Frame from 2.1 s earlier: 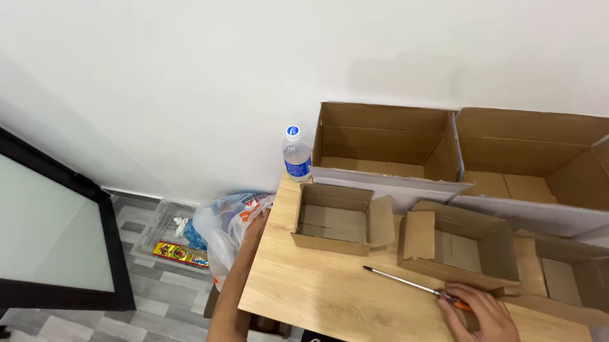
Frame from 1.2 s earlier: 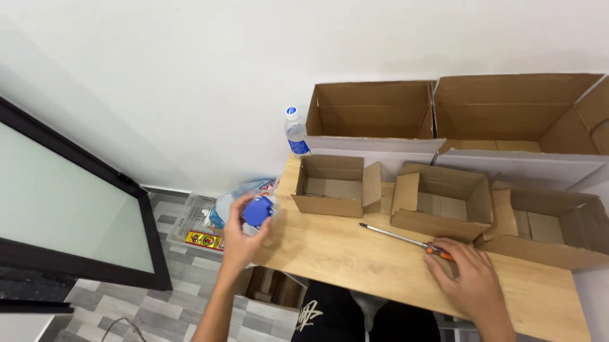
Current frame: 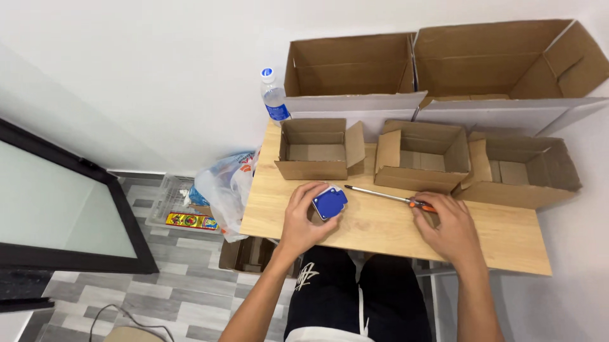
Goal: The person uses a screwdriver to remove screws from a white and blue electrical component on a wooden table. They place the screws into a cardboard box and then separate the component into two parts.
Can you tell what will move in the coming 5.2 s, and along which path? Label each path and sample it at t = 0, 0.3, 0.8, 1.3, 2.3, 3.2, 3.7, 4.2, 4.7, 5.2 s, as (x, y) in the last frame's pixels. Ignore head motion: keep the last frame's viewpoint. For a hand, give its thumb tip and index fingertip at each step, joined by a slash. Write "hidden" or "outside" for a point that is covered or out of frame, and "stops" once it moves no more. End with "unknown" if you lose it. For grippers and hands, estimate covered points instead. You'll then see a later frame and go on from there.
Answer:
white and blue electrical socket: (329, 203) (326, 200) (327, 199) (332, 197) (347, 199) (347, 201) stops
left hand: (339, 215)/(327, 186) (339, 212)/(323, 184) (340, 211)/(324, 184) (340, 208)/(329, 185) (341, 191)/(350, 178) (348, 195)/(354, 181) (347, 196)/(352, 183) (352, 199)/(355, 183) stops
right hand: (413, 211)/(415, 201) (411, 211)/(414, 201) (412, 213)/(416, 202) (415, 213)/(417, 200) (378, 217)/(379, 205) (375, 212)/(365, 208) (371, 213)/(370, 201) stops

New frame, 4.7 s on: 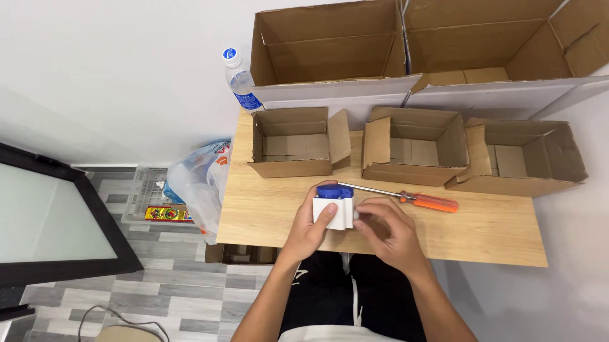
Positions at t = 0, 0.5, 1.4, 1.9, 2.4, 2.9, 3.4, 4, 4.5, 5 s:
small white plastic cap: (356, 216) (357, 215) (357, 217) (358, 216) (359, 216) (369, 227) (379, 237) (386, 231) (424, 187) (423, 158)
right hand: (358, 221)/(357, 207) (357, 222)/(359, 205) (358, 223)/(360, 210) (357, 221)/(360, 209) (355, 225)/(359, 204) (361, 212)/(359, 208) (384, 208)/(381, 200) (384, 235)/(385, 223) (419, 194)/(420, 177) (429, 162)/(444, 139)

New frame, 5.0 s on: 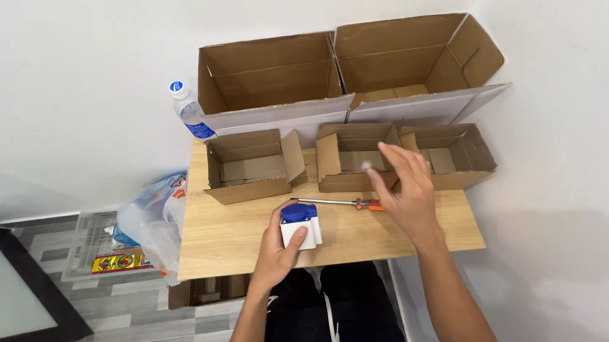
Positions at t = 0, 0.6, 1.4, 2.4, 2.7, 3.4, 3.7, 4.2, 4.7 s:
white and blue electrical socket: (300, 226) (304, 224) (286, 215) stops
orange-handled screwdriver: (350, 202) (347, 202) (348, 205) (358, 263) stops
left hand: (303, 227)/(297, 203) (322, 238)/(302, 204) (292, 233)/(289, 205) (303, 230)/(295, 208) stops
right hand: (371, 169)/(380, 147) (363, 212)/(366, 195) (364, 214)/(362, 205) (385, 288)/(375, 266) (384, 286)/(375, 265) (384, 278)/(370, 263) (377, 286)/(368, 265) (384, 285)/(378, 267) (375, 292)/(373, 267)

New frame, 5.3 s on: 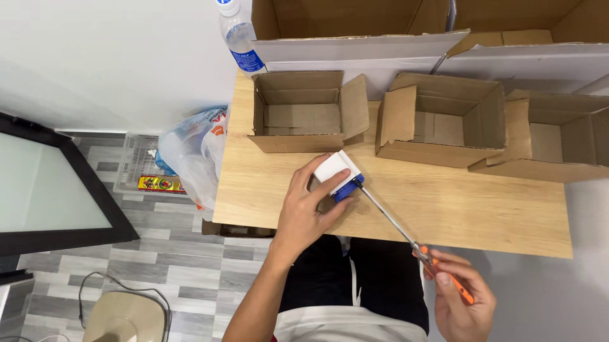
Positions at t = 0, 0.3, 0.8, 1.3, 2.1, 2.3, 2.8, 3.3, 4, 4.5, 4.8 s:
orange-handled screwdriver: (414, 243) (410, 240) (417, 236) (416, 232) (418, 232) (418, 232) (422, 234) (421, 233) (417, 231) (425, 232) (425, 235)
right hand: (440, 277)/(439, 268) (450, 268)/(429, 252) (430, 269)/(441, 257) (448, 259)/(443, 247) (439, 265)/(451, 237) (453, 255)/(440, 244) (435, 267)/(453, 256) (455, 256)/(448, 246) (473, 261)/(443, 241) (452, 265)/(459, 244) (442, 271)/(457, 256)

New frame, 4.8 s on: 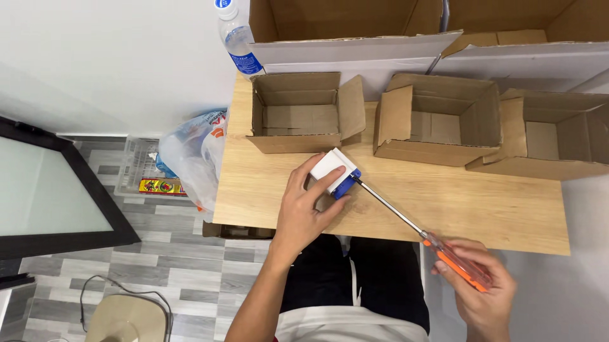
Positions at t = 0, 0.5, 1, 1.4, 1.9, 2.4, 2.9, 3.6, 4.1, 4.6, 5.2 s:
orange-handled screwdriver: (422, 233) (422, 232) (420, 231) (421, 232) (422, 230) (422, 230) (421, 229) (426, 231) (419, 233) (423, 229) (433, 236)
right hand: (439, 269)/(453, 254) (454, 259)/(451, 244) (440, 263)/(447, 251) (451, 257)/(444, 239) (446, 260)/(457, 233) (449, 258)/(448, 242) (467, 252)/(453, 233) (449, 266)/(457, 249) (449, 253)/(437, 243) (446, 260)/(458, 240) (466, 259)/(463, 247)

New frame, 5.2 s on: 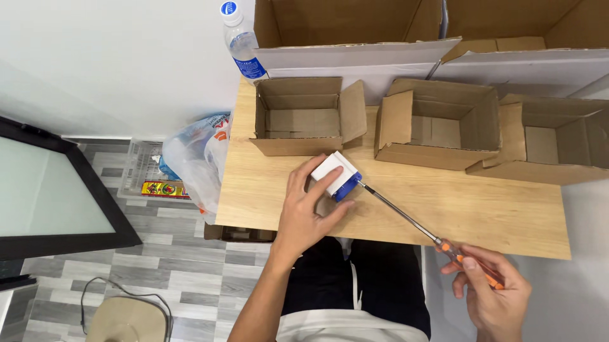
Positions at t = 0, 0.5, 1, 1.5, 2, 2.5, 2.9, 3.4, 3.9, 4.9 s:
orange-handled screwdriver: (434, 238) (431, 245) (440, 250) (473, 254) (463, 247) (442, 246) (420, 246) (410, 244) stops
small metal screw: (361, 184) (351, 195) (365, 202) (369, 174) (297, 113) (322, 128) stops
left hand: (353, 202)/(341, 169) (354, 206)/(355, 188) (365, 197)/(369, 203) (374, 169)/(377, 173) (298, 116)/(295, 118) (309, 171)/(310, 162) (339, 204)/(335, 175) (343, 204)/(331, 179) stops
right hand: (466, 261)/(463, 250) (465, 266)/(461, 255) (474, 270)/(467, 260) (507, 278)/(499, 268) (495, 269)/(485, 261) (464, 275)/(465, 256) (444, 271)/(446, 255) (433, 268)/(436, 252) (433, 265)/(434, 253) (450, 261)/(424, 255)

